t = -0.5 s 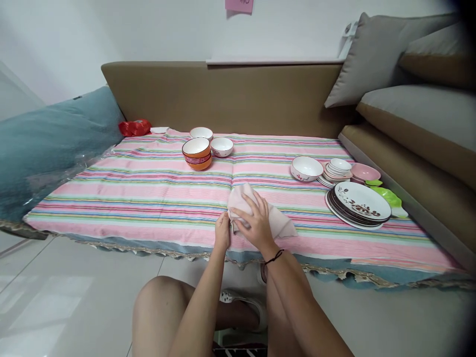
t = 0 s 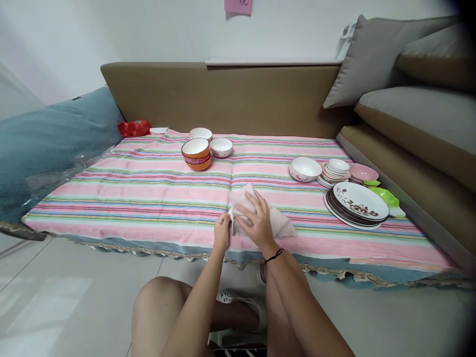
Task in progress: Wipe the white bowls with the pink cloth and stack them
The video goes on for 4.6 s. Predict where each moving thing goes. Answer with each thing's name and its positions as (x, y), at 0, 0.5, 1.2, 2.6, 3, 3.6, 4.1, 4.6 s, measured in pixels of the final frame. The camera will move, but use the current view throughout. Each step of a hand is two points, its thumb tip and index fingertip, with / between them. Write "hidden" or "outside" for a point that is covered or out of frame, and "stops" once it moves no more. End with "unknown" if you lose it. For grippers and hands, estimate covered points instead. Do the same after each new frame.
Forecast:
white bowl with red pattern: (239, 213) (240, 212) (240, 212) (246, 210) (247, 208) (246, 215) (232, 213) (258, 212)
pale pink cloth: (260, 213) (263, 215) (261, 213) (262, 215) (263, 216) (264, 216) (262, 215) (273, 227)
left hand: (229, 212)/(230, 222) (229, 211)/(229, 222) (231, 213)/(231, 223) (239, 210)/(233, 223) (239, 194)/(235, 212) (240, 207)/(238, 219) (219, 210)/(228, 209) (249, 202)/(246, 220)
right hand: (239, 216)/(235, 206) (246, 210)/(248, 196) (237, 219)/(233, 209) (247, 207)/(249, 191) (242, 214)/(244, 197) (252, 204)/(247, 194) (244, 215)/(240, 203) (273, 205)/(270, 206)

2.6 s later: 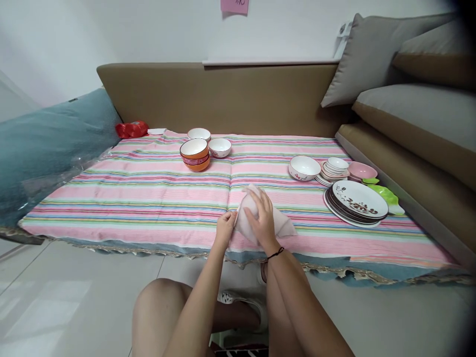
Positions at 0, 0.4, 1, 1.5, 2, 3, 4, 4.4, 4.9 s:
white bowl with red pattern: (245, 210) (247, 209) (246, 216) (231, 213) (257, 212) (243, 207) stops
pale pink cloth: (262, 215) (262, 216) (264, 216) (261, 215) (273, 227) (257, 216) (259, 221) (255, 214) (255, 216)
left hand: (238, 210)/(232, 224) (238, 194)/(234, 212) (240, 207)/(237, 220) (218, 211)/(228, 209) (248, 202)/(246, 220) (234, 197)/(237, 211) (240, 194)/(237, 211) (236, 194)/(236, 211) (233, 194)/(233, 212)
right hand: (246, 207)/(248, 191) (241, 214)/(244, 197) (251, 204)/(247, 194) (243, 216)/(240, 203) (273, 205)/(270, 206) (254, 212)/(259, 199) (255, 218)/(253, 208) (253, 216)/(256, 216) (253, 218)/(257, 201)

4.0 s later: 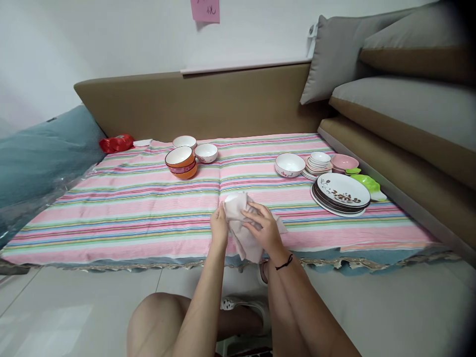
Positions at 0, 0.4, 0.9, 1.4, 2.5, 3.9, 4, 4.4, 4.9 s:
white bowl with red pattern: (232, 210) (231, 209) (230, 210) (231, 211) (236, 212) (233, 212) (233, 212) (238, 210) (242, 214)
pale pink cloth: (247, 224) (243, 218) (243, 219) (249, 221) (257, 232) (251, 225) (251, 225) (250, 233) (254, 227)
left hand: (226, 199)/(226, 217) (221, 200)/(224, 216) (219, 200)/(222, 218) (216, 201)/(222, 216) (219, 200)/(220, 218) (216, 201)/(220, 220) (217, 202)/(220, 221) (223, 203)/(226, 221) (233, 206)/(231, 225)
right hand: (243, 222)/(241, 212) (241, 219)/(243, 220) (242, 222)/(244, 204) (247, 219)/(251, 204) (256, 220)/(255, 206) (247, 221)/(253, 200) (246, 222)/(252, 200) (247, 218)/(253, 202) (259, 210)/(266, 207)

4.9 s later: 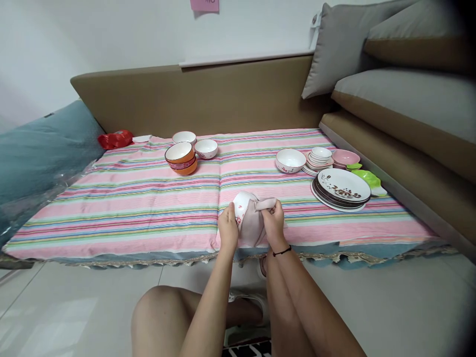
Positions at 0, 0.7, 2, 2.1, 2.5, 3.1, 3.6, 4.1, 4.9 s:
white bowl with red pattern: (242, 209) (235, 211) hidden hidden hidden hidden (248, 212) (250, 223) (236, 229)
pale pink cloth: (254, 222) (251, 215) (249, 214) (249, 215) (253, 215) (252, 216) (264, 226) (271, 233) (244, 222)
left hand: (233, 201)/(231, 220) (232, 202)/(235, 214) (230, 197)/(220, 193) (223, 196)/(214, 194) (232, 208)/(241, 213) unknown
right hand: (259, 205)/(266, 203) (237, 213)/(236, 198) (234, 217)/(240, 196) (234, 216)/(239, 196) (238, 212)/(236, 199) (233, 219)/(234, 200) (263, 203)/(264, 211) (288, 207)/(280, 210) (240, 238)/(233, 231)

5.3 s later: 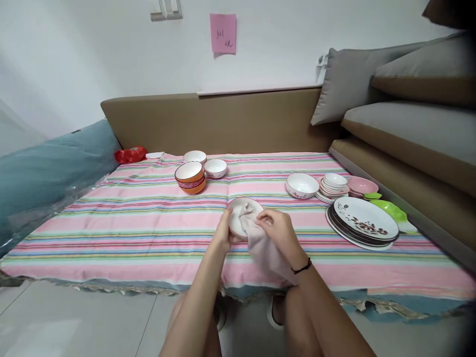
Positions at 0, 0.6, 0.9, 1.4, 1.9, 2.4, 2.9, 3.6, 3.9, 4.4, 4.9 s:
white bowl with red pattern: (244, 218) (240, 206) (240, 206) (240, 206) (243, 209) (246, 212) (248, 215) (257, 212) stops
pale pink cloth: (262, 243) (262, 220) (256, 218) (260, 221) (265, 215) (260, 229) (275, 227) (280, 232) (279, 229) (277, 228) (280, 231)
left hand: (232, 207)/(239, 213) (251, 209)/(253, 205) (246, 207)/(245, 210) (258, 225)/(255, 224) (240, 201)/(243, 200) (235, 205)/(232, 204) (239, 207)/(243, 213) (250, 216)/(252, 211) (248, 213)/(251, 208) (248, 210)/(252, 216) (249, 211)/(253, 211)
right hand: (256, 220)/(256, 220) (265, 205)/(269, 199) (256, 212)/(257, 200) (263, 198)/(267, 201) (284, 191)/(290, 181) (262, 209)/(256, 204) (245, 238)/(244, 230) (257, 236)/(254, 233) (246, 243)/(246, 232) (250, 230)/(249, 220) (251, 241)/(253, 232)

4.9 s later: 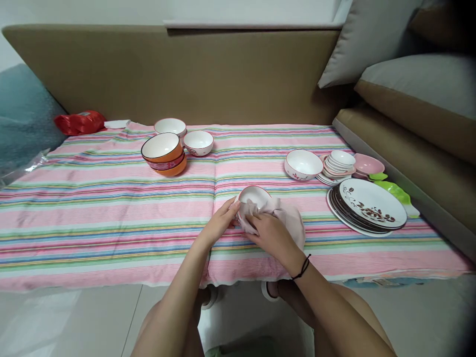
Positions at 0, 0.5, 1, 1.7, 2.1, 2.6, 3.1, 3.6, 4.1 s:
white bowl with red pattern: (254, 203) (252, 205) (239, 205) (241, 197) (241, 197) (241, 197) (239, 201) stops
pale pink cloth: (277, 221) (275, 222) (270, 226) (271, 222) (269, 224) (268, 225) (268, 221) (269, 221) (264, 219)
left hand: (241, 201)/(245, 198) (234, 197)/(238, 201) (223, 190)/(214, 191) (230, 202)/(226, 191) (230, 200)/(226, 188) (231, 201)/(228, 188) (230, 213)/(225, 192) (230, 215)/(226, 192) (231, 212)/(229, 193)
right hand: (243, 233)/(245, 222) (244, 234)/(244, 222) (232, 242)/(225, 222) (232, 228)/(231, 206) (234, 220)/(232, 209) (245, 211)/(236, 210) (237, 219)/(236, 203) (245, 212)/(242, 196) (248, 212)/(237, 204)

